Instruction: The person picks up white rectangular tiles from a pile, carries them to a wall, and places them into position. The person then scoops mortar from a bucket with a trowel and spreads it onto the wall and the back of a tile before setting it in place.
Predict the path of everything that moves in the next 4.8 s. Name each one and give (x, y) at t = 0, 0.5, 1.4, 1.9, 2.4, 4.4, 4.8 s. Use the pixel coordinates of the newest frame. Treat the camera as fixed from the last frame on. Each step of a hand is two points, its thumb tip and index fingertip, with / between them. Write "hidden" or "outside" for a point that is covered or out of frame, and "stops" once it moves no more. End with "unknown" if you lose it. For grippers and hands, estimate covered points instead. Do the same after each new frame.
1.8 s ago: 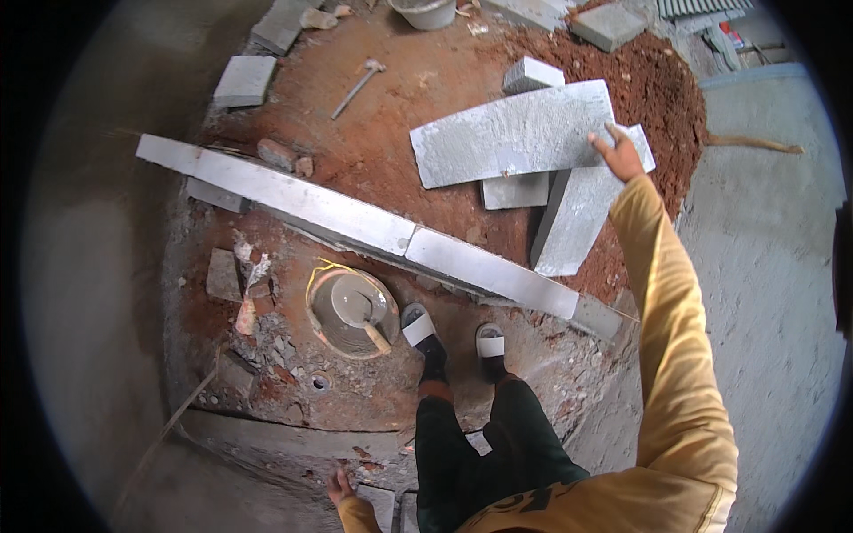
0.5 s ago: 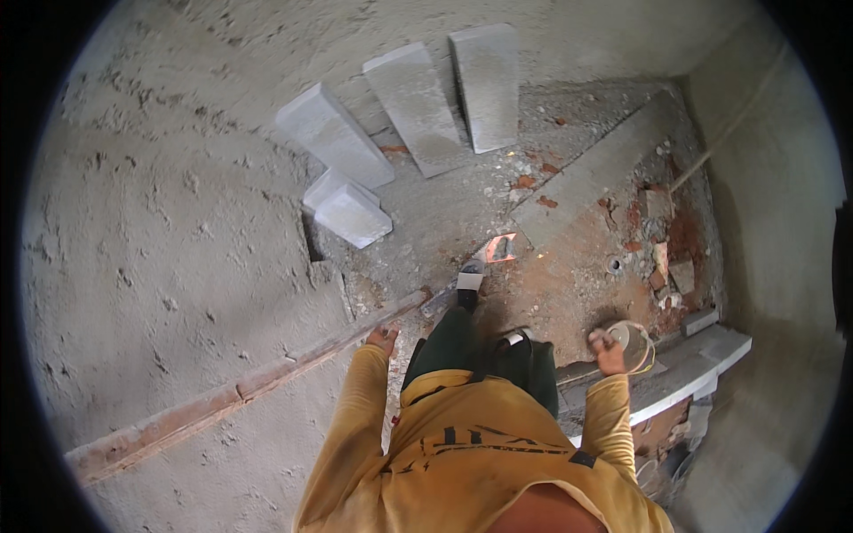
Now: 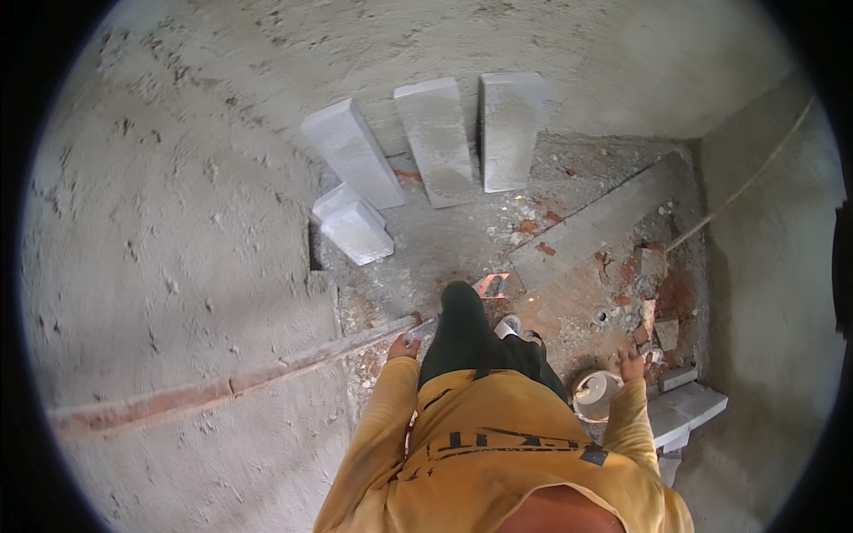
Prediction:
long white concrete block: (510, 131) (510, 131) (518, 164) (513, 187) (507, 186) outside outside
left hand: (418, 338)/(408, 337) (384, 316)/(381, 320) (373, 299)/(372, 302) (440, 233)/(424, 201) (484, 187)/(489, 162) outside outside
right hand: (611, 357)/(617, 350) (553, 176)/(568, 170) (542, 150)/(532, 116) (531, 190)/(526, 161) (534, 184)/(531, 162) outside outside

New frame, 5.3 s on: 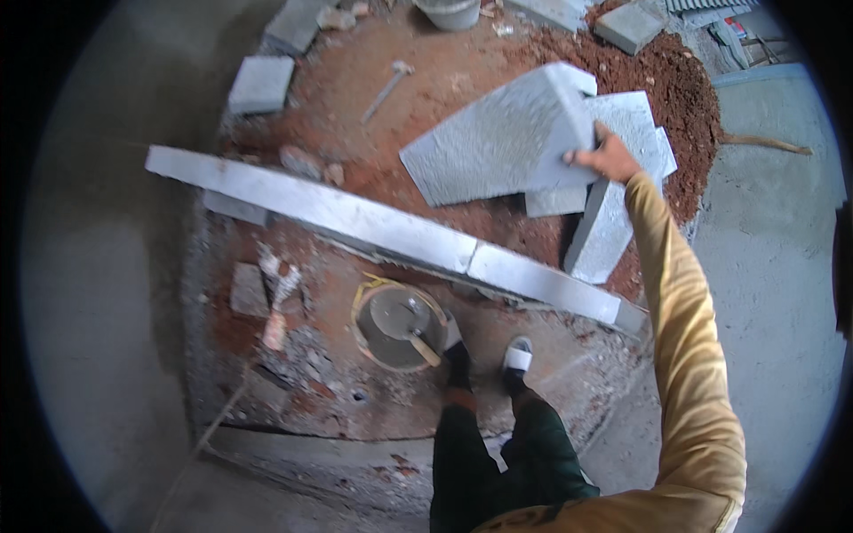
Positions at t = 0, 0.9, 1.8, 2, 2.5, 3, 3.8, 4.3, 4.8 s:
long white concrete block: outside outside outside outside outside (471, 528) outside outside hidden
left hand: (349, 490)/(335, 490) (537, 469)/(532, 470) outside outside outside outside outside outside unknown
right hand: (569, 154)/(582, 126) (600, 351)/(590, 320) outside outside outside outside outside outside unknown

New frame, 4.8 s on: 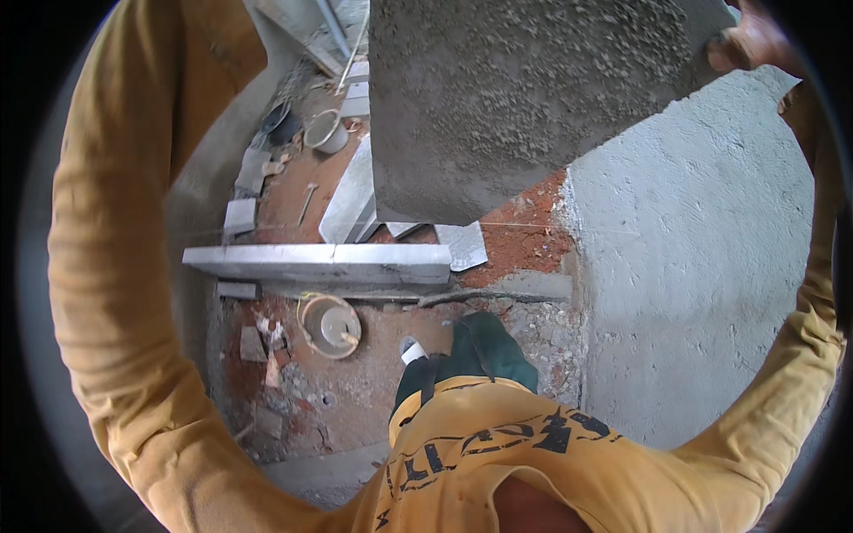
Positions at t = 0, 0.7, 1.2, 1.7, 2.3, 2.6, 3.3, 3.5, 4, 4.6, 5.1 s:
long white concrete block: (520, 100) (522, 149) (509, 180) (515, 176) stops
long white concrete block: outside outside outside outside outside outside outside outside outside outside (516, 532)
left hand: outside (509, 123)/(487, 90) (316, 351)/(303, 356) (399, 400)/(406, 413) (410, 459)/(412, 461) (480, 442)/(479, 441) (496, 401)/(499, 392) (524, 426)/(524, 419) outside outside outside
right hand: (706, 98)/outside (564, 126)/(552, 104) (525, 182)/(530, 170) (553, 224)/(556, 216) (437, 292)/(434, 281) (366, 270)/(367, 263) (302, 409)/(299, 404) (332, 452)/(326, 447) (448, 508)/(438, 499) outside outside

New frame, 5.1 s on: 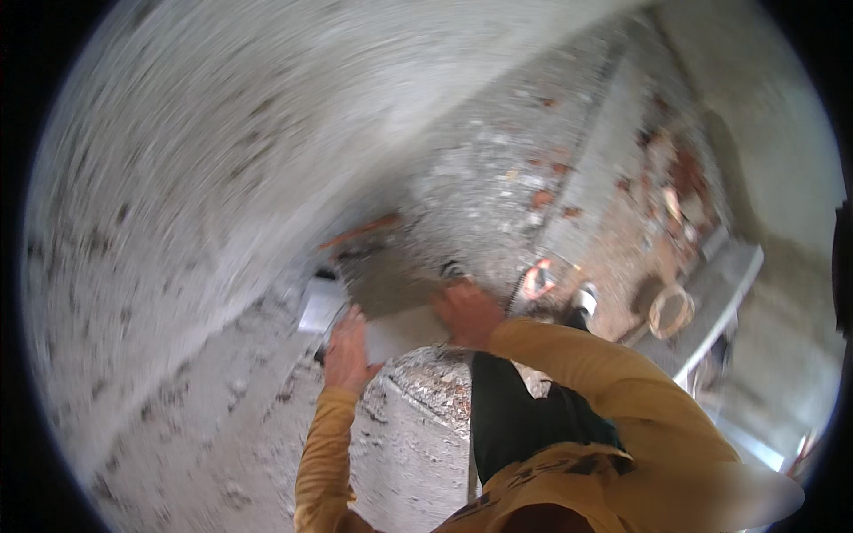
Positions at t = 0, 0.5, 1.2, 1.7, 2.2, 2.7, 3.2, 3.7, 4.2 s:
long white concrete block: (397, 309) (414, 302) (643, 375) (710, 458) (766, 459) (722, 399) (705, 397) (701, 408) (701, 408)
left hand: (380, 361)/(356, 319) (403, 346)/(414, 300) (650, 403)/(683, 386) (731, 455)/(744, 455) unknown
right hand: (446, 337)/(429, 296) (476, 332)/(476, 302) (654, 432)/(677, 412) (705, 488)/(715, 481) (763, 485)/(767, 481) (719, 413)/(716, 423) (697, 416)/(692, 426) (672, 414)/(660, 418) (670, 401)/(661, 403)

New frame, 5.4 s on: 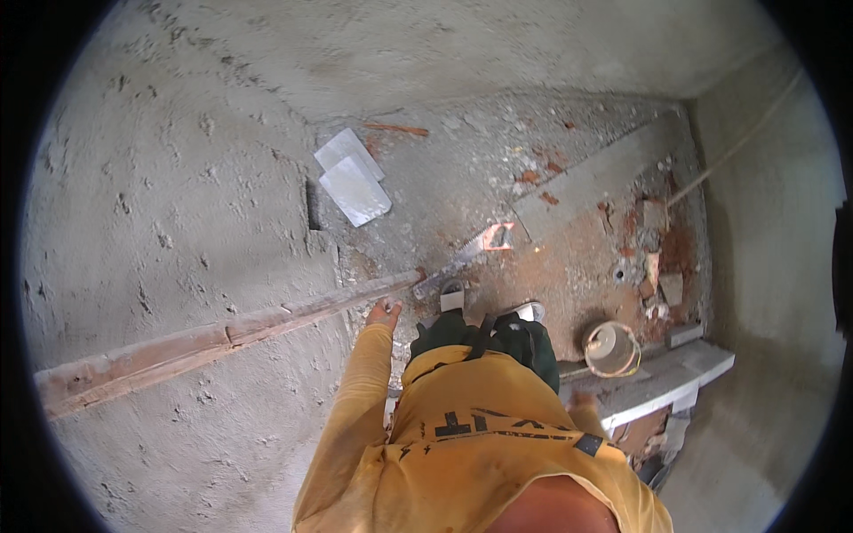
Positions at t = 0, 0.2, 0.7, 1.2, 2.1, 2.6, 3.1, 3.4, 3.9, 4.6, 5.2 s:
short white concrete block: (346, 149) (346, 149) (346, 149) (346, 149) (343, 160) (343, 162) (427, 161) (570, 228) (541, 379) (482, 467) outside
short white concrete block: (355, 191) (355, 191) (355, 191) (355, 191) (351, 215) (355, 224) (359, 230) (374, 213) (423, 192) (561, 239) (602, 296)
left hand: (399, 304)/(391, 300) (395, 302)/(386, 302) (411, 299)/(404, 301) (376, 198)/(361, 197) (362, 207)/(345, 192) (349, 224)/(346, 202) (352, 240)/(345, 219) (358, 231)/(347, 211) (394, 185)/(400, 155) (549, 221)/(571, 202) (600, 287)/(628, 275)
right hand: (570, 397)/(574, 388) (573, 400)/(576, 395) (614, 221)/(616, 221) (504, 208)/(513, 206) (342, 146)/(356, 133) (353, 157)/(358, 140) (432, 177)/(451, 157) (554, 250)/(590, 244) (513, 388)/(535, 411) (447, 452)/(437, 471) outside

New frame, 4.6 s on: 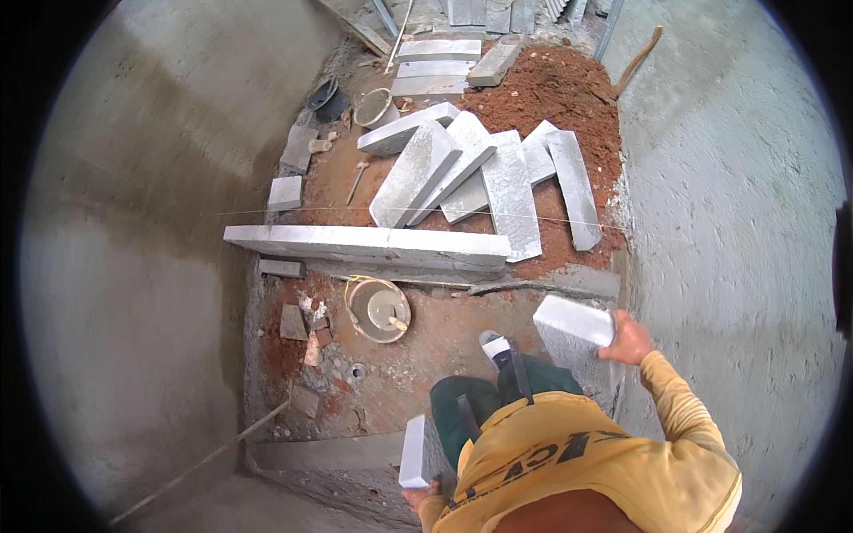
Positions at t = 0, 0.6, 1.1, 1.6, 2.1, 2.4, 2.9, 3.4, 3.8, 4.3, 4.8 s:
short white concrete block: (574, 332) (468, 126) (474, 124) (477, 126) (477, 126) (477, 126) (477, 126) (477, 126) (477, 126) (477, 126) hidden
short white concrete block: (421, 453) (391, 403) (416, 438) (385, 356) (359, 145) (420, 103) (430, 124) (344, 206) (344, 206) (344, 206) hidden
left hand: (435, 484)/(410, 489) (402, 438)/(369, 435) (429, 472)/(391, 477) (385, 391)/(342, 377) (374, 99)/(352, 72) (432, 114)/(412, 88) (463, 150)/(448, 133) (415, 421)/(403, 425) (483, 445)/(483, 449) (523, 437)/(526, 438) (585, 374)/(591, 371)
right hand: (600, 354)/(614, 316) (483, 102)/(519, 88) (502, 143)/(518, 150) (485, 248)/(484, 249) (542, 344)/(545, 344) (530, 441)/(532, 439) (529, 378)/(532, 381) (568, 311)/(580, 305) (479, 292)/(487, 284) (475, 292)/(475, 284) (448, 291)/(441, 284)

